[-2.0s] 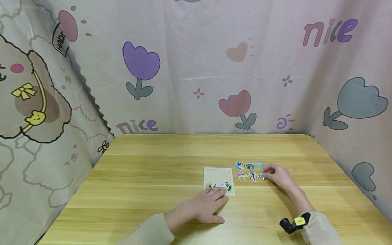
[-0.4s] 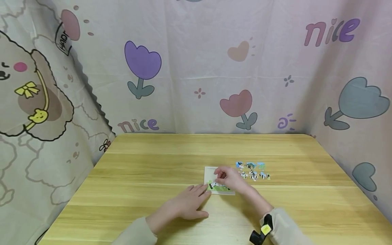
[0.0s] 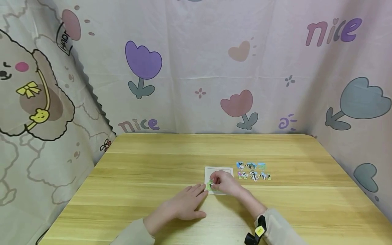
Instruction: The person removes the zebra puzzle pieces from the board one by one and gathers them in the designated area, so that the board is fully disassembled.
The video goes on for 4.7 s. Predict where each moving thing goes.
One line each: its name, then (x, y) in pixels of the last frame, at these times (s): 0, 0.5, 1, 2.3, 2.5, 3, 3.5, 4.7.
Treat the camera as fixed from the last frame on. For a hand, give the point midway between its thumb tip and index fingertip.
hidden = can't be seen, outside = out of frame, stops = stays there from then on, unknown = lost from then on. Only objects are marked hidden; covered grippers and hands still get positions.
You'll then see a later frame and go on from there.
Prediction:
green corner puzzle piece with black mark: (209, 186) (209, 185) (210, 184) (247, 186) (245, 187) (244, 186) (242, 185) hidden
right hand: (207, 187) (208, 189) (208, 185) (243, 185) (242, 186) (242, 186) (241, 185) (217, 190)

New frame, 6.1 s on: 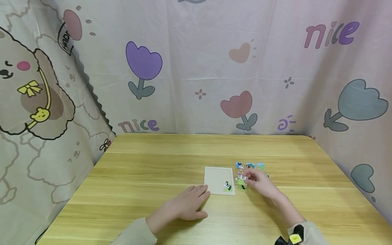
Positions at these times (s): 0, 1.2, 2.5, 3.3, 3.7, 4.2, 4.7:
green edge puzzle piece with zebra belly: (242, 180) (253, 187) stops
green corner puzzle piece with zebra leg: (228, 186) (228, 186) (228, 186) (231, 187) (246, 185) (267, 188) (270, 189)
right hand: (241, 182) (251, 182) (225, 189) (228, 186) (244, 184) (263, 186) (267, 187)

